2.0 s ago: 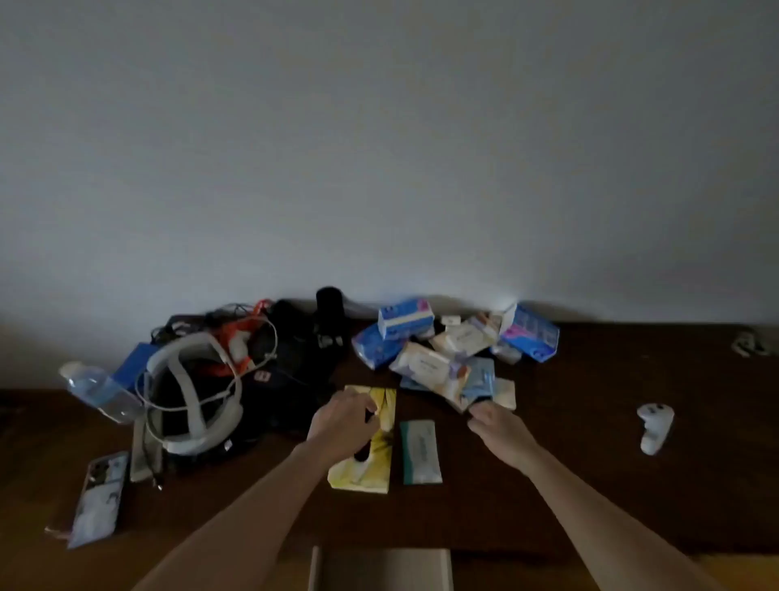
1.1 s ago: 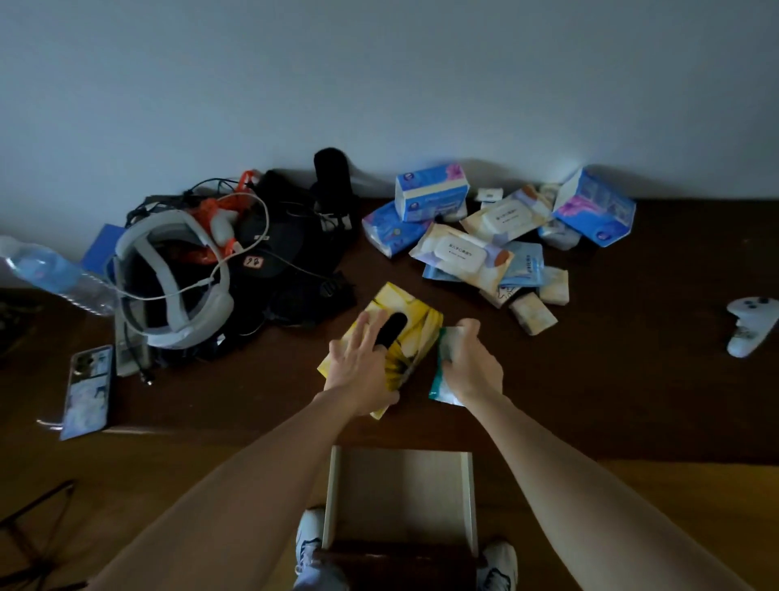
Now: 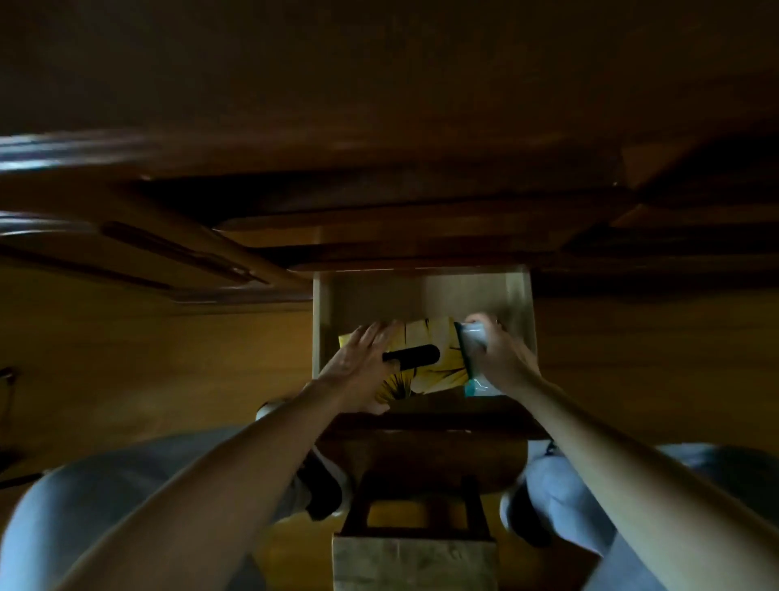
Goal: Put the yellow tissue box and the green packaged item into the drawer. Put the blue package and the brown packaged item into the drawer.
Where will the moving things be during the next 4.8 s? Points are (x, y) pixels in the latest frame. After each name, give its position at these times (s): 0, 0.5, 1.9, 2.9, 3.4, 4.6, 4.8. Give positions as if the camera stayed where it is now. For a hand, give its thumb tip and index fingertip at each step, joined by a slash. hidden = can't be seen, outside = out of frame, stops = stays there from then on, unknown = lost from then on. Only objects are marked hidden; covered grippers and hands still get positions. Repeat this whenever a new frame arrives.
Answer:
yellow tissue box: (407, 358) (391, 384) (373, 403) stops
green and white wipes packet: (480, 361) (464, 379) (372, 337) (363, 346) stops
left hand: (387, 407)/(402, 359) (388, 404)/(376, 385) (329, 366)/(314, 335) (264, 283)/(271, 268) outside outside outside
right hand: (463, 328)/(467, 320) (461, 352)/(452, 337) (386, 331)/(395, 310) (465, 238)/(434, 225) outside outside outside

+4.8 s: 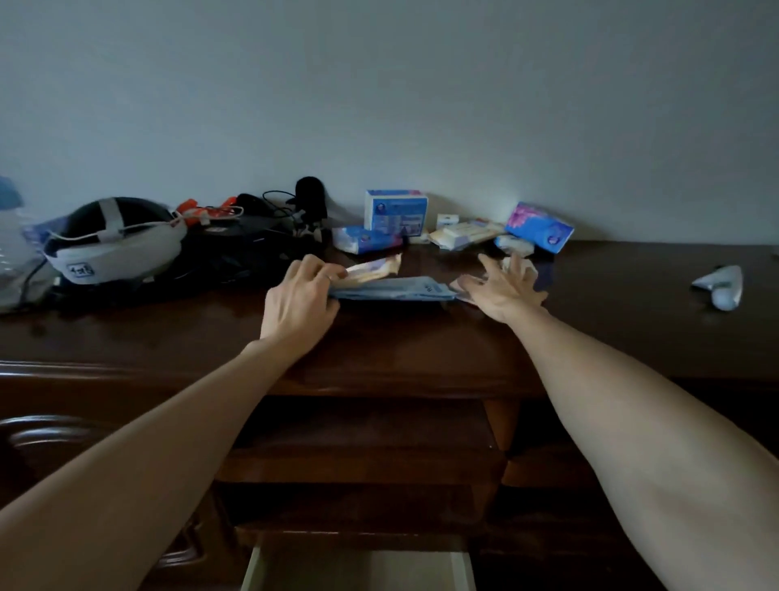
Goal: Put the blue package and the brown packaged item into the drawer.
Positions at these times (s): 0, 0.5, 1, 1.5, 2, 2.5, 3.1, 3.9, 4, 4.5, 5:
light blue flat wipes package: (389, 290) (401, 316) (362, 590) outside outside outside outside outside outside outside outside
beige and lilac wipes pack: (369, 269) (370, 312) (315, 576) outside (247, 587) outside outside outside outside outside outside
pair of small printed tissue packs: (469, 288) (460, 303) (463, 526) outside outside outside outside stops
left hand: (331, 299)/(341, 271) (324, 321)/(350, 293) (258, 590)/(287, 545) outside outside outside outside outside outside outside outside
right hand: (459, 279)/(480, 262) (452, 315)/(460, 289) (447, 522)/(463, 473) outside outside outside outside outside/(375, 575) outside/(374, 587) outside outside/(353, 589)

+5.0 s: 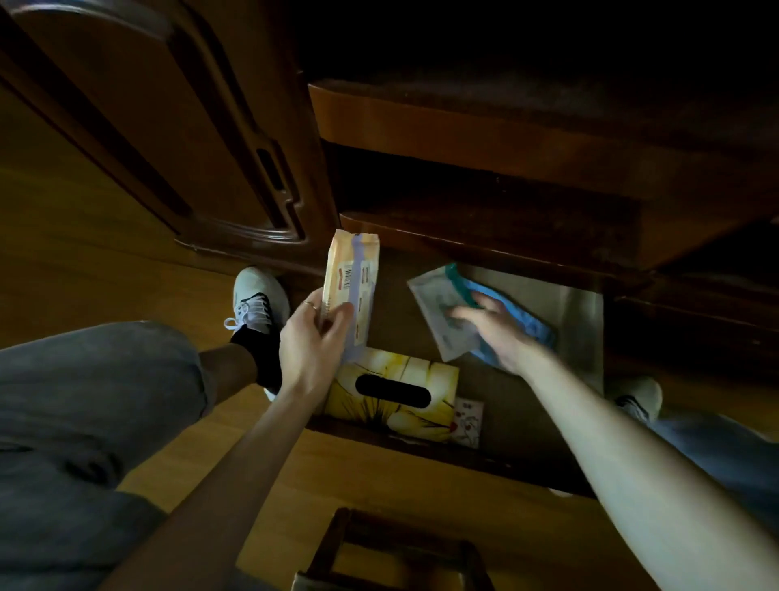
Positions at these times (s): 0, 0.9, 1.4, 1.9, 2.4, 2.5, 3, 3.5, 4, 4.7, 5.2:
green and white wipes packet: (447, 312) (444, 339) (469, 344) (451, 319) (441, 327) (440, 329) (438, 339) (421, 335) (379, 335) (369, 334) (391, 323)
light blue flat wipes package: (517, 323) (517, 323) (517, 323) (517, 323) (517, 323) (517, 323) (427, 335) (416, 332) (380, 324) (366, 324) (412, 329)
beige and lilac wipes pack: (351, 290) (383, 304) (468, 357) (453, 328) (438, 343) (439, 343) (432, 341) (417, 339) (387, 336) (375, 333) (430, 335)
left hand: (348, 301)/(345, 289) (368, 288)/(344, 267) (404, 313)/(366, 278) (330, 359)/(302, 324) (334, 358)/(305, 331) (336, 357)/(305, 331) (343, 353)/(306, 332) (343, 353)/(308, 335) (338, 342)/(306, 333) (340, 344)/(305, 333) (345, 348)/(308, 334)
right hand: (447, 309)/(443, 300) (437, 325)/(440, 317) (469, 328)/(468, 316) (458, 315)/(460, 291) (443, 322)/(446, 301) (441, 325)/(440, 298) (443, 364)/(451, 328) (432, 345)/(465, 316) (396, 320)/(426, 291) (375, 336)/(393, 319) (445, 402)/(447, 396)

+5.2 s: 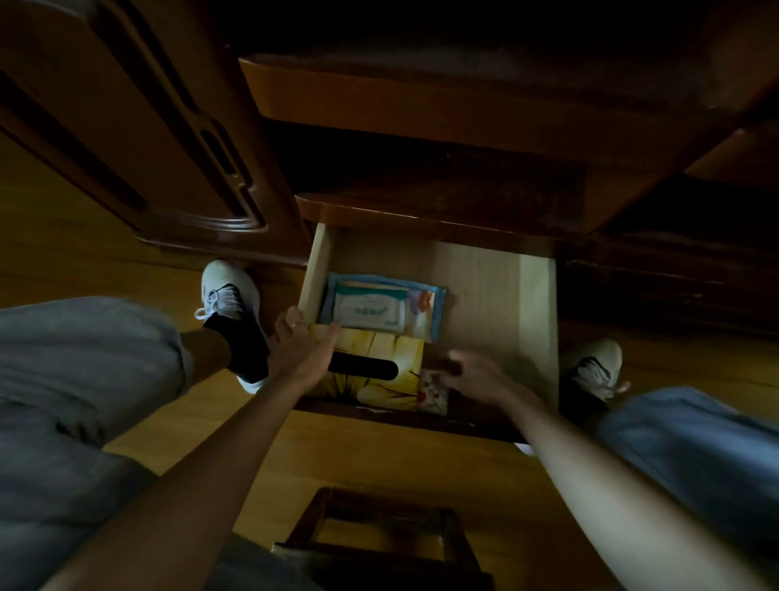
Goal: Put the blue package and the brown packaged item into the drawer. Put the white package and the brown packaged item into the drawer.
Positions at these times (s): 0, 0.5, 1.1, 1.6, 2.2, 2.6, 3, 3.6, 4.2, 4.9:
beige and lilac wipes pack: hidden hidden outside outside outside hidden (583, 150) (350, 252) (383, 284) (410, 314)
small cream tissue pack: hidden hidden hidden hidden hidden hidden (692, 303) (497, 359) (486, 358) (437, 392)
whitish soft package with blue side: hidden hidden outside outside outside outside (762, 44) (446, 311) (495, 294) (495, 284)
left hand: (337, 321)/(299, 308) (370, 315)/(345, 268) outside outside outside unknown
right hand: (439, 376)/(441, 370) (463, 349)/(465, 333) outside outside outside unknown

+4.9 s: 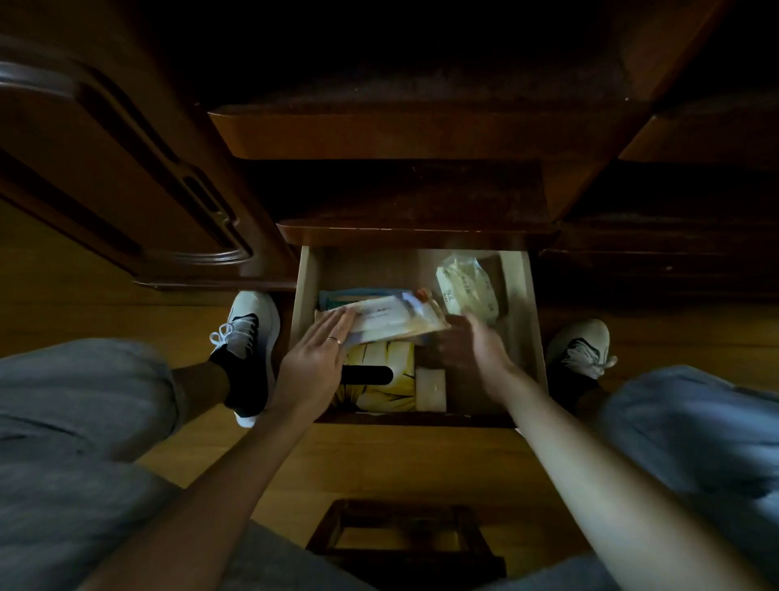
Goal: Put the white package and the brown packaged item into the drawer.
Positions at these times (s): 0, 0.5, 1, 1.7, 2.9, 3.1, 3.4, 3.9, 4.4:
green and white wipes packet: (347, 300) (347, 300) (368, 304) (326, 293) (366, 315) stops
beige and lilac wipes pack: (389, 318) (467, 308) (445, 290) (374, 319) (401, 320) stops
whitish soft package with blue side: (467, 289) (467, 289) (467, 289) (467, 289) (469, 272) (467, 271) (471, 298) (482, 371) (489, 382)
left hand: (347, 342)/(348, 308) (363, 314)/(360, 286) (363, 313)/(363, 295) (320, 280)/(317, 271) (359, 314)/(365, 291) (365, 314)/(367, 281) (373, 310)/(373, 285) (391, 343)/(388, 328) (414, 91)/(433, 70)
right hand: (456, 312)/(440, 329) (480, 313)/(487, 301) (461, 290)/(467, 283) (386, 312)/(407, 299) (436, 302)/(445, 276) (458, 302)/(458, 270) (461, 325)/(465, 309) (492, 391)/(501, 392) (604, 47)/(574, 9)

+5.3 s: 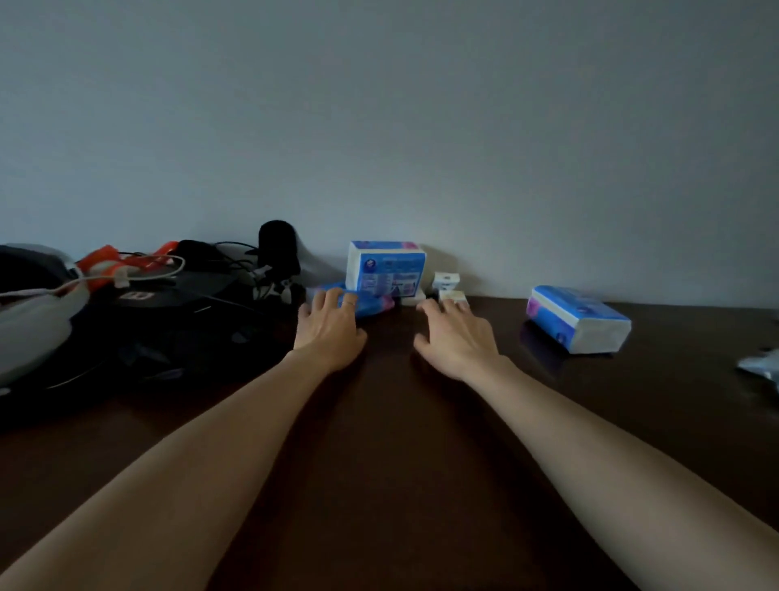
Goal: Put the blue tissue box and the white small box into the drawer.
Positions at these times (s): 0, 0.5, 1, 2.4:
flattened blue tissue pack: (353, 301) (359, 303) (369, 375) outside
blue and white tissue pack: (386, 269) (386, 269) (400, 323) hidden
pair of small white boxes: (448, 288) (438, 284) (479, 358) outside
left hand: (363, 329)/(352, 294) (362, 311)/(352, 292) (362, 378)/(350, 365) outside
right hand: (414, 333)/(421, 304) (396, 296)/(416, 292) (452, 380)/(478, 365) outside

